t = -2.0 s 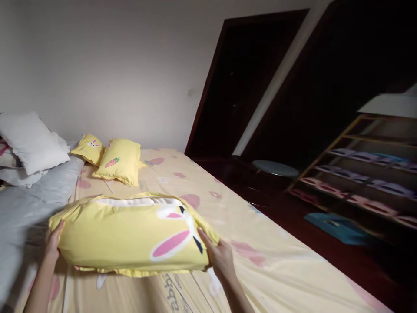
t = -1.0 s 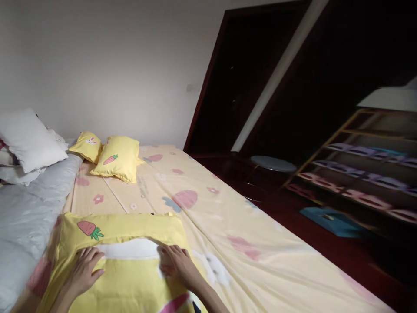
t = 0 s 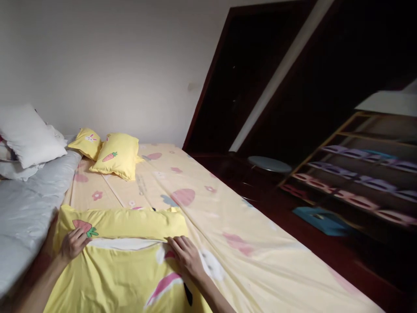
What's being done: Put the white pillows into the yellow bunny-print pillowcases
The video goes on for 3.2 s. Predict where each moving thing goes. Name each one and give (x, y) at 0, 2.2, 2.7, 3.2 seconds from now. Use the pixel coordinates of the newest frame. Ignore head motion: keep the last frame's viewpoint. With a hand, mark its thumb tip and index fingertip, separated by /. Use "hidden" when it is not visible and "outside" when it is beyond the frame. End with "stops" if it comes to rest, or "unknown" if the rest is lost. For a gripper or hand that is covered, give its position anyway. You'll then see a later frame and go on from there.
pillow in yellow bunny-print pillowcase: (124, 265) (121, 245) (121, 243) (121, 241)
right hand: (170, 248)/(164, 243) (174, 217)/(170, 222) unknown

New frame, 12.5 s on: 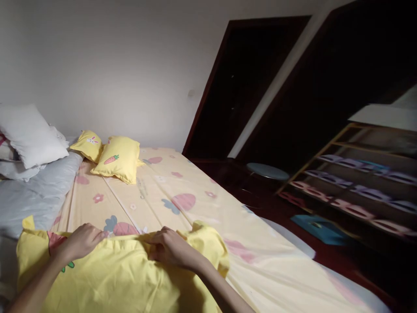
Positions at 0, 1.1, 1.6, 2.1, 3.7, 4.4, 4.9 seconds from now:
pillow in yellow bunny-print pillowcase: (121, 280) (131, 273) (131, 274) (138, 259) (113, 245) (121, 245) (124, 237)
left hand: (108, 235)/(101, 250) (112, 233)/(111, 240) (135, 255)/(135, 244) (117, 226)/(123, 220) (92, 186)/(84, 180) unknown

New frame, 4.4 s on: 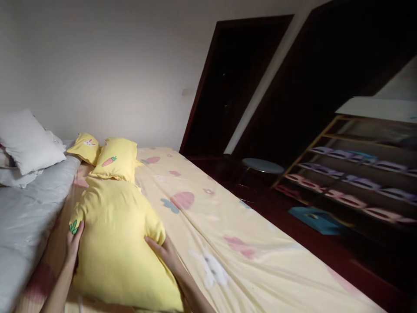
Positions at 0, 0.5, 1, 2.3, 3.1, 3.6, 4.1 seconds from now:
pillow in yellow bunny-print pillowcase: (121, 248) (124, 240) (124, 252) (122, 250) (122, 241) (122, 231) (123, 219)
right hand: (145, 235)/(143, 225) (155, 264)/(149, 261) (171, 280)/(169, 272) (158, 248)/(152, 254) (126, 229)/(125, 217) (134, 199)/(135, 192) (127, 196)/(131, 191)

